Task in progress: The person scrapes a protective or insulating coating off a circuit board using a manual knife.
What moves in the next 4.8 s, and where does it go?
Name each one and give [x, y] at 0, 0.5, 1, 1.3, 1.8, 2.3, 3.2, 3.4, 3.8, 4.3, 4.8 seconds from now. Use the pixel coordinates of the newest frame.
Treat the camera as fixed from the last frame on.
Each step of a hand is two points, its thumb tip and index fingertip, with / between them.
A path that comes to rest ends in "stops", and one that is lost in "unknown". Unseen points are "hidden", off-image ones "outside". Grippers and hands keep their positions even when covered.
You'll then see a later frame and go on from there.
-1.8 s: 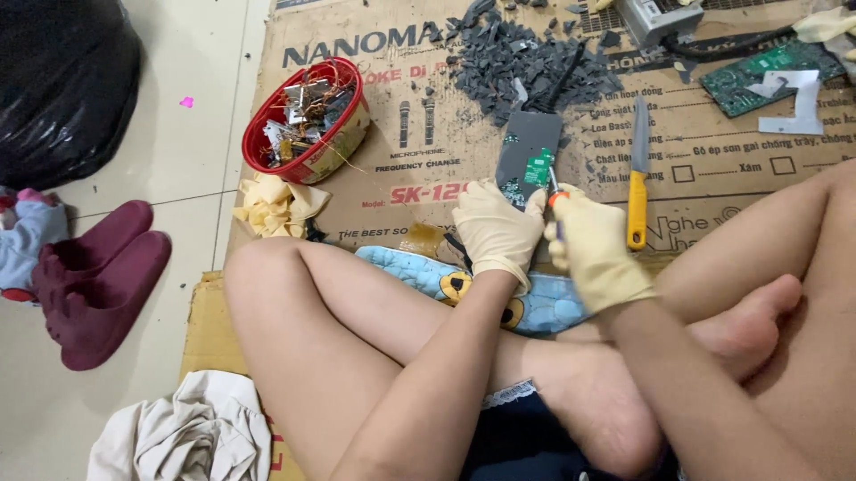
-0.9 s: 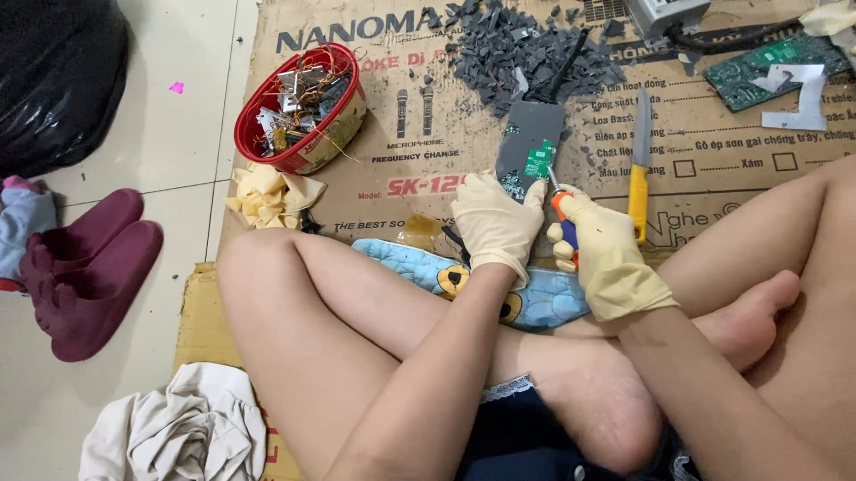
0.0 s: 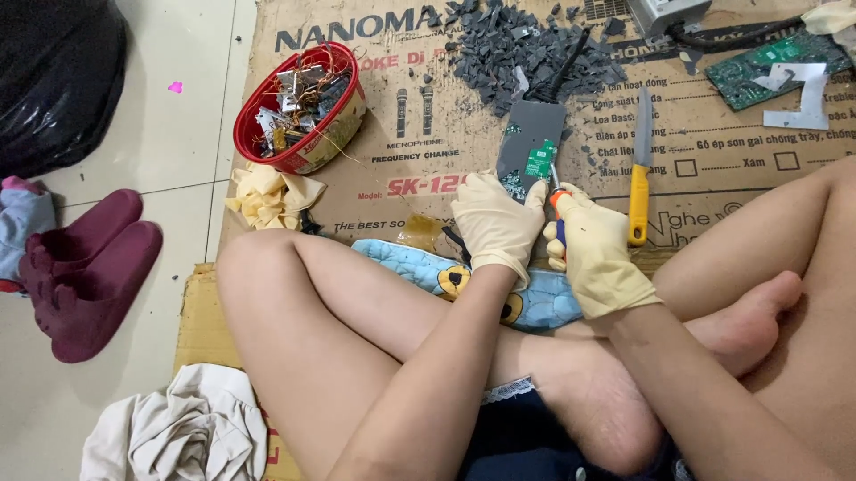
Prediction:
orange and blue screwdriver: [560, 210] [567, 197] [567, 195] [570, 201] [563, 212] [559, 201] [568, 215] [573, 222] [569, 208] [580, 214] [571, 211]
left hand: [543, 183]/[483, 175] [541, 184]/[481, 173] [541, 184]/[484, 174] [541, 183]/[482, 175] [540, 183]/[481, 174] [539, 184]/[482, 174] [553, 192]/[498, 187] stops
right hand: [565, 193]/[565, 187] [571, 192]/[571, 180] [574, 182]/[572, 175] [571, 179]/[566, 170] [566, 197]/[563, 191] [563, 196]/[564, 188] [559, 240]/[575, 211] [569, 242]/[578, 223] [562, 226]/[581, 192] [566, 230]/[589, 200] [566, 227]/[583, 200]

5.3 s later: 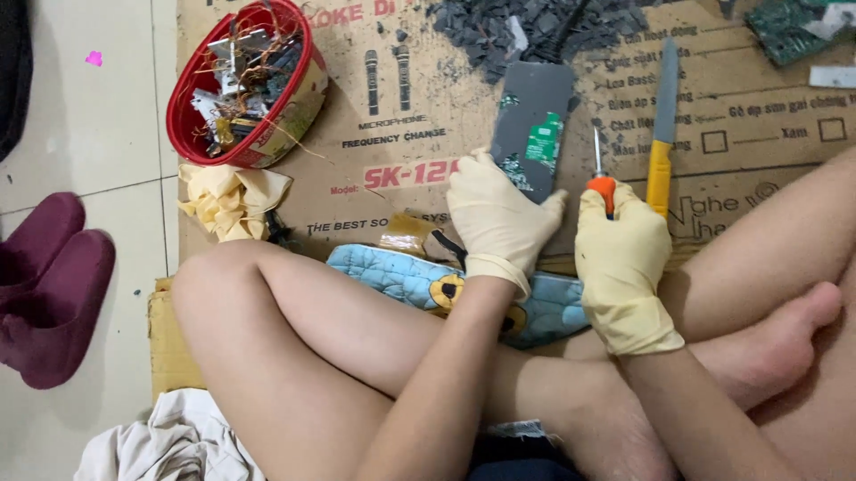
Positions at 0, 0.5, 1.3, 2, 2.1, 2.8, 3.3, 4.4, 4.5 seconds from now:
grey-coated circuit board with cable: [526, 147] [505, 142] [504, 140] [512, 144] [511, 145] stops
orange and blue screwdriver: [603, 191] [609, 200] [730, 202] [680, 233] stops
yellow-handled knife: [662, 143] [662, 143] [662, 143] [552, 136] [541, 166] [554, 140] [556, 137] [534, 145] [542, 129]
left hand: [565, 197]/[489, 160] [539, 185]/[495, 167] [538, 197]/[491, 170] [543, 197]/[501, 173] [539, 198]/[499, 174] [530, 191]/[498, 177] [529, 195]/[489, 177] [525, 194]/[492, 177] [519, 191]/[490, 176]
right hand: [583, 195]/[601, 178] [546, 210]/[563, 174] [582, 131]/[585, 114] [564, 152]/[563, 136] [557, 167]/[550, 151] [575, 145]/[574, 137] [573, 147]/[573, 141] [550, 143]/[561, 137] [551, 139]/[559, 133]

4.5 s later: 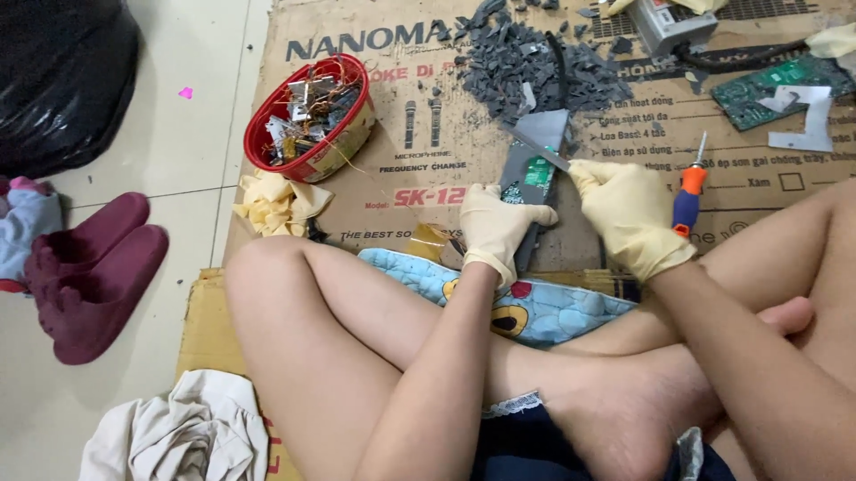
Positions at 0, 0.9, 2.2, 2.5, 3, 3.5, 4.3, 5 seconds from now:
grey-coated circuit board with cable: [530, 175] [535, 177] [539, 180] [540, 180] [545, 182] stops
yellow-handled knife: [563, 164] [570, 167] [561, 144] [566, 146] [582, 155] [580, 152] [625, 133] [602, 155]
left hand: [540, 214]/[513, 202] [558, 225]/[518, 202] [562, 234]/[520, 208] [558, 235]/[520, 208] [563, 230]/[527, 209] stops
right hand: [569, 175]/[576, 173] [582, 176]/[585, 146] [573, 151]/[577, 115] [578, 153]/[585, 117] [606, 164]/[612, 129] [603, 161]/[594, 137] [634, 152]/[633, 119] [616, 161]/[614, 129]

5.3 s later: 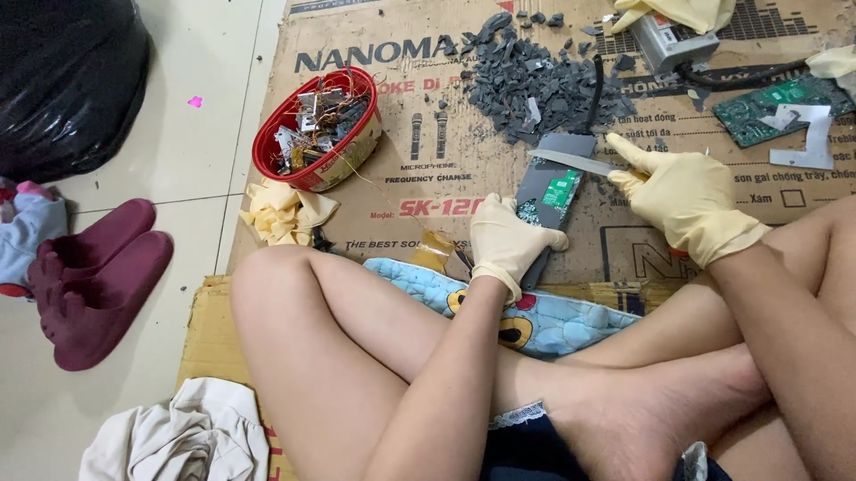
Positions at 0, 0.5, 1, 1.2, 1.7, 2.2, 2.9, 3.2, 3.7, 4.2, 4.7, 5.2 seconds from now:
yellow-handled knife: [605, 170] [602, 168] [585, 161] [585, 161] [584, 158] [584, 150] [597, 158] [592, 155] [592, 148] [593, 146] [592, 151] [598, 126]
right hand: [620, 178]/[615, 141] [616, 177]/[615, 138] [600, 165]/[600, 140] [598, 166]/[599, 144] [596, 165]/[599, 143] [596, 160]/[595, 150] [605, 165]/[600, 138] [602, 162]/[594, 138] [601, 158]/[586, 133] [604, 156]/[589, 133] [600, 157]/[591, 142] [615, 135]/[609, 127]

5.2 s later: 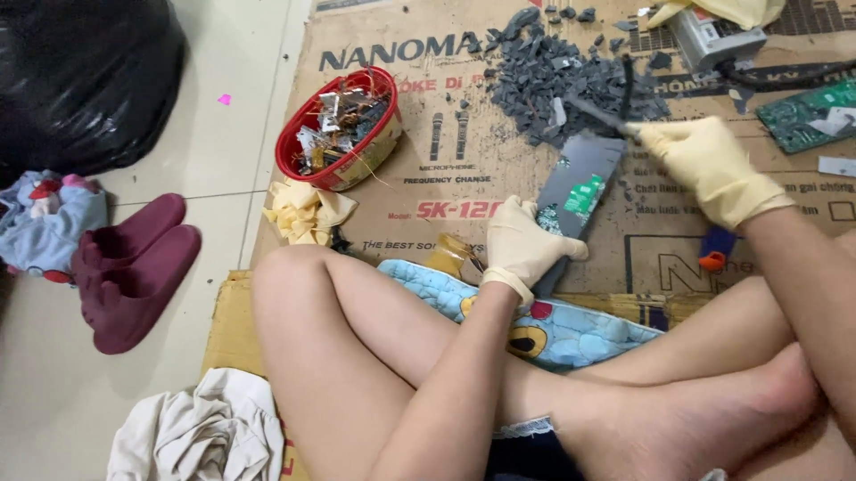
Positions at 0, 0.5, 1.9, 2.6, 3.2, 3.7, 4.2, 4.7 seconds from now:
grey-coated circuit board with cable: [571, 199] [529, 211] [532, 208] [534, 208] [532, 210] [535, 208] [535, 200] [544, 200]
yellow-handled knife: [626, 128] [607, 182] [625, 198] [601, 246] [599, 214] [654, 203] [744, 193] [679, 188]
left hand: [583, 250]/[544, 233] [492, 244]/[503, 191] [541, 237]/[494, 189] [530, 245]/[501, 196] [527, 253]/[501, 193] [535, 245]/[502, 199] [539, 236]/[490, 205] [542, 240]/[490, 207]
right hand: [643, 138]/[637, 129] [623, 194]/[621, 175] [629, 209]/[636, 182] [618, 263]/[613, 249] [603, 229]/[600, 214] [662, 199]/[651, 196] [766, 157]/[682, 179] [686, 177]/[641, 207]

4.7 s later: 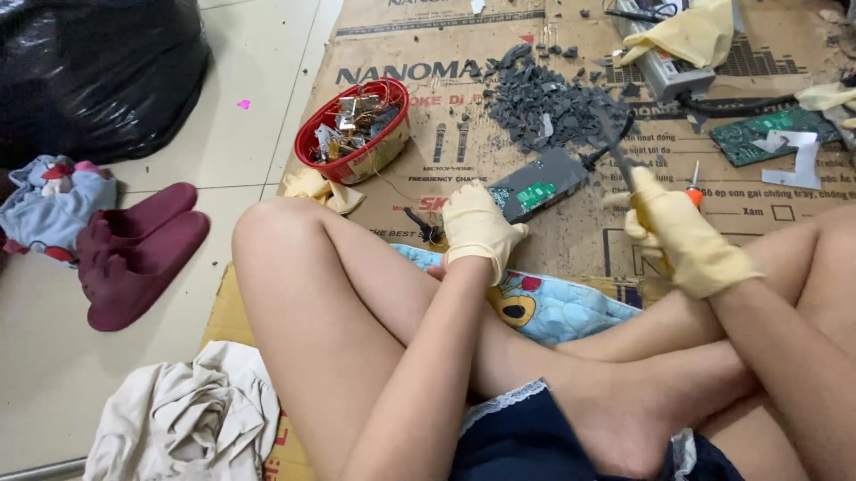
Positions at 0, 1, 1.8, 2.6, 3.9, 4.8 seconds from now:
yellow-handled knife: [630, 178] [549, 195] [556, 193] [550, 183] [525, 234] [522, 235]
left hand: [520, 227]/[475, 198] [515, 226]/[470, 182] [514, 221]/[469, 180] [514, 228]/[470, 185] [491, 246]/[452, 219] [469, 257]/[455, 224]
right hand: [634, 167]/[601, 197] [554, 201]/[567, 221] [568, 192]/[581, 214] [551, 190]/[549, 164] [530, 237]/[548, 258] [527, 242]/[545, 257]

